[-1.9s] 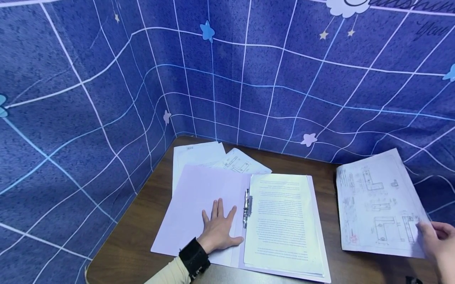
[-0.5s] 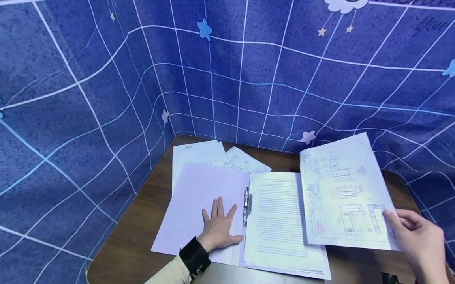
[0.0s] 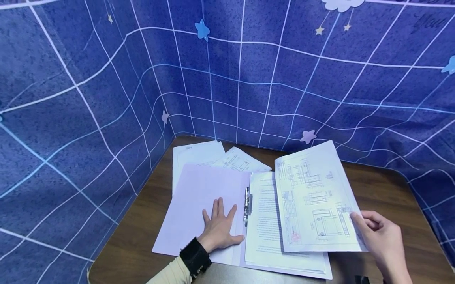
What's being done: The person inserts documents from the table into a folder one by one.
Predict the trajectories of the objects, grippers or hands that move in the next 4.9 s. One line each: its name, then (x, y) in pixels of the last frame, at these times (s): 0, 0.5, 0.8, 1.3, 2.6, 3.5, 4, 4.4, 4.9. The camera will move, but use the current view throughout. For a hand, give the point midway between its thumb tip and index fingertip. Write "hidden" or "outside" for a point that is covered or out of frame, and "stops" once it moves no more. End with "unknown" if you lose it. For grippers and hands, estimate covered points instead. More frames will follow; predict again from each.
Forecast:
technical drawing sheet with one red stamp: (315, 201) (300, 205) (290, 208) (286, 210) (283, 219) stops
right hand: (348, 214) (329, 215) (320, 217) (314, 221) (307, 235) (308, 236) (307, 231) stops

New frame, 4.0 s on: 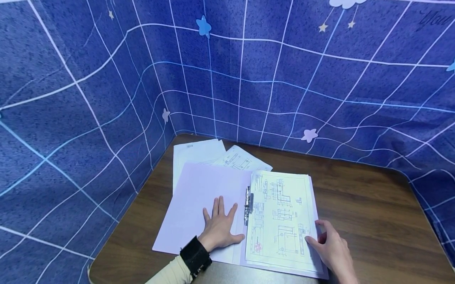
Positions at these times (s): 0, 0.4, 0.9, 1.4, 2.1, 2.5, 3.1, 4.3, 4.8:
right hand: (308, 230) (307, 231) (307, 231) (308, 231) (305, 223) (277, 232) (261, 237) (262, 239) (263, 240)

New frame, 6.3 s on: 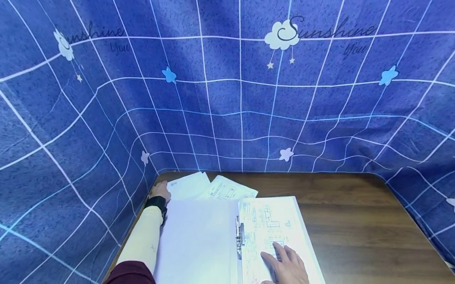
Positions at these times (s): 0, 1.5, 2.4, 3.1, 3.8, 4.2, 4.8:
drawing sheet with many red stamps: (183, 192) (179, 190) (181, 185) (172, 178) (189, 160) (217, 172) (237, 202)
left hand: (161, 187) (151, 182) (153, 180) (151, 149) (151, 123) (170, 132) (197, 157)

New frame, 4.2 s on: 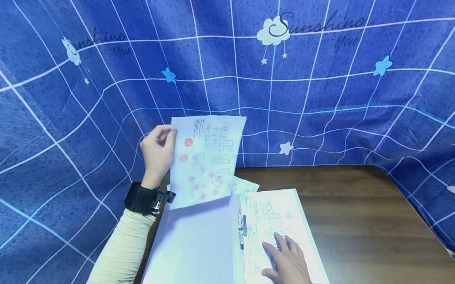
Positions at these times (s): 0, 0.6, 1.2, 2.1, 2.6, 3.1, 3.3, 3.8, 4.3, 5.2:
drawing sheet with many red stamps: (205, 160) (231, 190) (238, 202) (250, 218) (254, 220) (271, 215) (278, 215) (283, 225) (285, 229) (279, 230)
left hand: (170, 129) (197, 152) (205, 163) (218, 178) (219, 180) (222, 194) (225, 209) (232, 239) (235, 245) (235, 245)
right hand: (257, 259) (259, 257) (279, 220) (275, 224) (279, 225) (295, 220) (303, 220) (307, 227) (309, 231) (302, 230)

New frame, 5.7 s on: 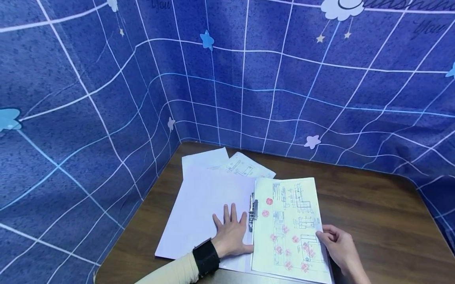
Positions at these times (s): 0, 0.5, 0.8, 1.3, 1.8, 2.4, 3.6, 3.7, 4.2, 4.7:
right hand: (313, 231) (313, 232) (313, 232) (313, 233) (312, 233) (320, 230) (298, 223) (298, 224) (302, 200) (281, 173)

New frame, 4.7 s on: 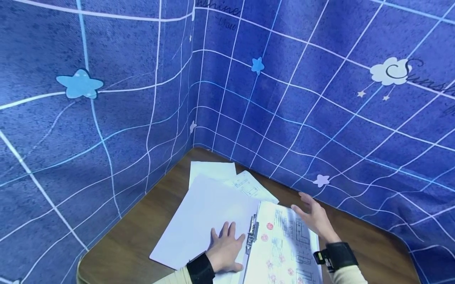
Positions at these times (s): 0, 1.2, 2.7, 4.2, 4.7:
white technical drawing sheet: (247, 189) (247, 189) (248, 189) (296, 158) (332, 184)
right hand: (291, 199) (267, 193) (268, 199) (329, 150) (377, 169)

